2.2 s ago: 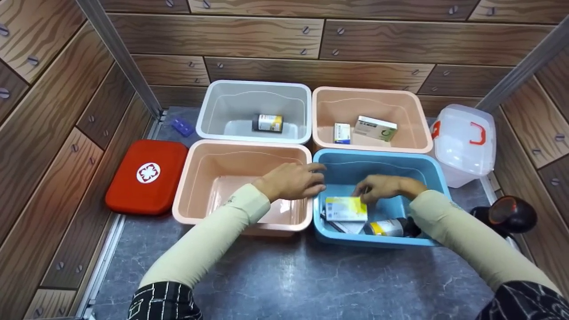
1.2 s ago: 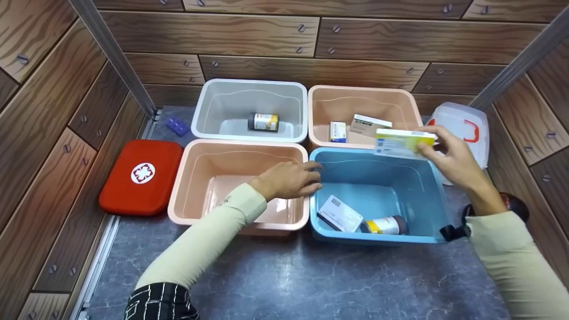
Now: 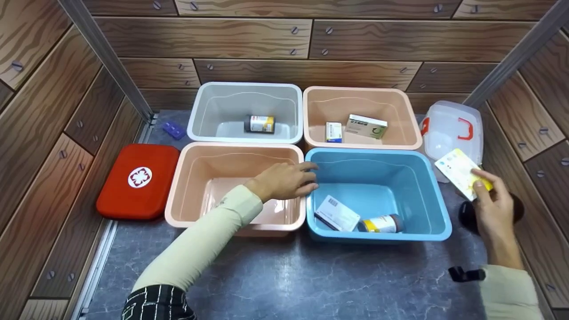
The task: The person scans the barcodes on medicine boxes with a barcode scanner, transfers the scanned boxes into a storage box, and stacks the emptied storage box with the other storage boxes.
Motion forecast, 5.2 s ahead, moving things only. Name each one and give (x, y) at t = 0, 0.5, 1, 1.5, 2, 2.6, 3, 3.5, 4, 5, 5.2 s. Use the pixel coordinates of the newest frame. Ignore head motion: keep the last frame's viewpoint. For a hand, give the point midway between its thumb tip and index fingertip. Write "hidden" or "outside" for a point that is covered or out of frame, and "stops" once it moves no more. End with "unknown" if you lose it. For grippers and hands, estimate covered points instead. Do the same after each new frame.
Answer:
yellow and white medicine box: (463, 174) (466, 187) (462, 191) (462, 190) (461, 190) (461, 189) (465, 193) (461, 192) (459, 190) stops
right hand: (476, 179) (474, 193) (470, 198) (470, 198) (467, 197) (467, 195) (471, 198) (472, 202) (466, 198) (462, 199) (460, 197)

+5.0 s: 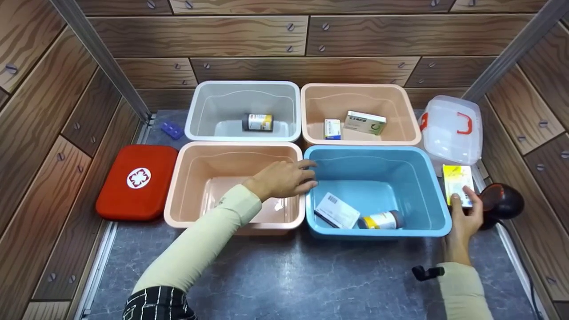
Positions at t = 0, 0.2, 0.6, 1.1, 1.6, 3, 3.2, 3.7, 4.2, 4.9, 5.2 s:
yellow and white medicine box: (459, 185) (457, 183) (458, 181) (459, 180) (448, 175) (478, 119) (451, 97) (371, 92) (339, 127) (347, 137) (347, 137)
right hand: (462, 193) (460, 192) (463, 191) (462, 189) (450, 188) (484, 135) (461, 112) (383, 103) (351, 126) (341, 170) (336, 197)

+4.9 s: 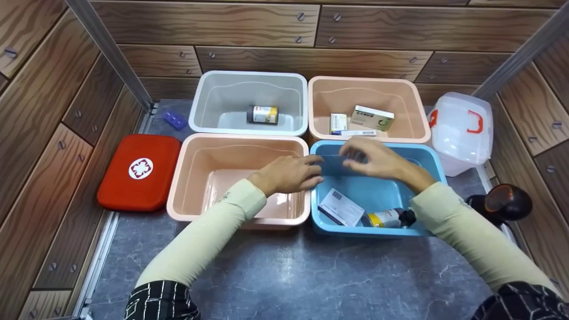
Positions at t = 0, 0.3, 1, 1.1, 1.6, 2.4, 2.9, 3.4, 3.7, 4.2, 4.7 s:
white medicine box with barcode: (341, 208) (341, 208) (343, 207) (343, 204) (355, 176) (409, 157) (454, 160) (477, 173) (469, 178) (461, 180) (495, 139)
right hand: (348, 166) (341, 193) (340, 202) (341, 196) (357, 174) (420, 148) (467, 160) (488, 178) (478, 183) (469, 183) (505, 146)

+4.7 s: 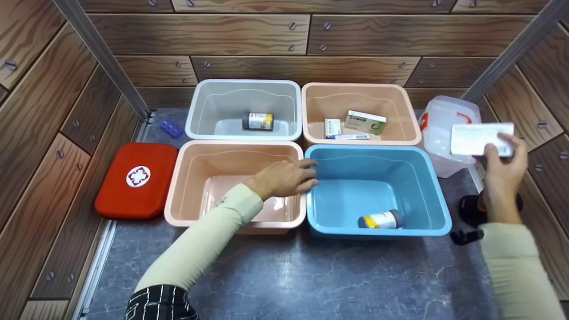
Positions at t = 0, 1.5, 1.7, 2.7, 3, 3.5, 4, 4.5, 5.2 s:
white medicine box with barcode: (482, 140) (373, 123) stops
dark medicine bottle with yellow and white label: (381, 220) (381, 220) (381, 220) (381, 220) (379, 221) (369, 193) (378, 170) (402, 153) (429, 149)
right hand: (493, 146) (384, 120) (382, 118) (377, 217) (380, 226) (371, 197) (380, 172) (405, 156) (431, 154)

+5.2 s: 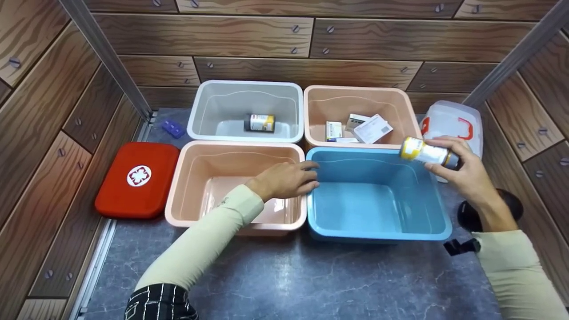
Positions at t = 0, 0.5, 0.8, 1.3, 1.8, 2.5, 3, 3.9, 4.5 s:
dark medicine bottle with yellow and white label: (430, 154) (445, 158) (447, 167) (451, 169) (458, 168) (474, 186) (465, 203) (476, 186) (452, 117)
right hand: (432, 158) (455, 158) (453, 165) (454, 175) (460, 171) (480, 187) (473, 203) (479, 187) (455, 121)

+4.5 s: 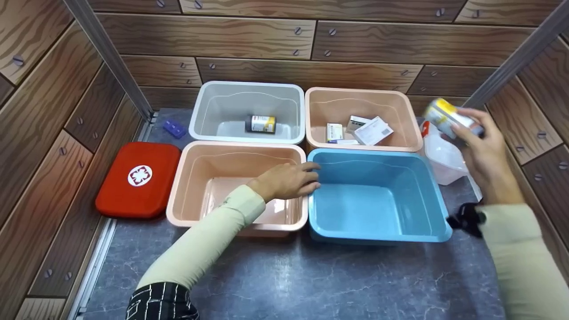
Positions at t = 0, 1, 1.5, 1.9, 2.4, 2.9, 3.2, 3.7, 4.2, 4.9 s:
dark medicine bottle with yellow and white label: (453, 120) (313, 92) (281, 119) (263, 135) stops
blue plastic storage box: (378, 196) (378, 196) (378, 196) (378, 196) (378, 196) (378, 196) (378, 196) (378, 196) (376, 195) (397, 180)
left hand: (324, 189) (324, 188) (324, 188) (321, 187) (323, 187) (321, 188) (322, 186) (322, 162) (323, 157) (327, 135)
right hand: (456, 124) (320, 97) (287, 122) (287, 110) (337, 122) (420, 157) (446, 181) (449, 204) (447, 208) (484, 186)

